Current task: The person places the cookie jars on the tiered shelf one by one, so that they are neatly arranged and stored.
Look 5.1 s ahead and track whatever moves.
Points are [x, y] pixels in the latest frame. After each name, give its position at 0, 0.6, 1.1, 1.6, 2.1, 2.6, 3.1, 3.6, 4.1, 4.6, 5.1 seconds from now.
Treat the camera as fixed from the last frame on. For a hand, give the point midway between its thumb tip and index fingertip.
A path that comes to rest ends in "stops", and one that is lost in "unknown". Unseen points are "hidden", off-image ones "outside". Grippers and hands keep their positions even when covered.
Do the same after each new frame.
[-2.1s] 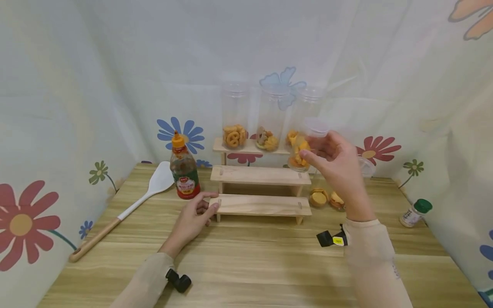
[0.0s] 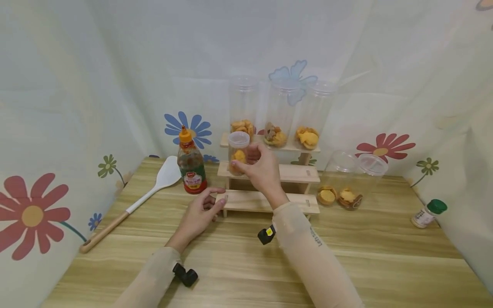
right hand: [235, 157] [237, 158] [238, 159] [252, 162] [273, 165] [336, 158] [379, 155] [372, 162] [364, 168] [355, 177] [356, 176]

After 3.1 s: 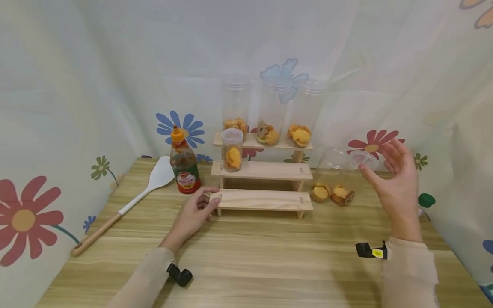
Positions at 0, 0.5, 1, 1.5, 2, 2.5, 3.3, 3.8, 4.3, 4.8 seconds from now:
tall clear jar of yellow and brown cookies: [352, 178] [352, 178] [352, 178] [353, 177] [356, 175] [371, 163] [377, 157] [346, 155] [296, 150] [272, 147]
right hand: [369, 152] [363, 159] [355, 165] [347, 174] [347, 173] [362, 161] [367, 151] [336, 153] [287, 148] [267, 145]

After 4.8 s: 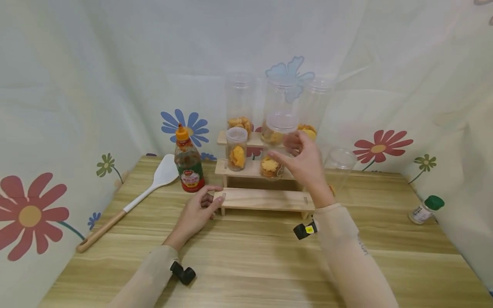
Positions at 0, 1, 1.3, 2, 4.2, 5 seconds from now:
right hand: [271, 144] [271, 150] [273, 151] [328, 148] [327, 163] [326, 164]

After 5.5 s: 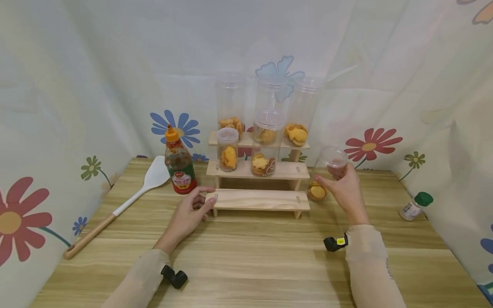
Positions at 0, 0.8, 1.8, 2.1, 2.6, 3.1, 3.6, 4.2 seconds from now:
tall clear jar of round yellow cookies: [326, 173] [340, 161] [324, 152] [313, 149] [307, 146] stops
right hand: [318, 168] [331, 154] [315, 147] [304, 147] [300, 146] [299, 149] [298, 152] [297, 160]

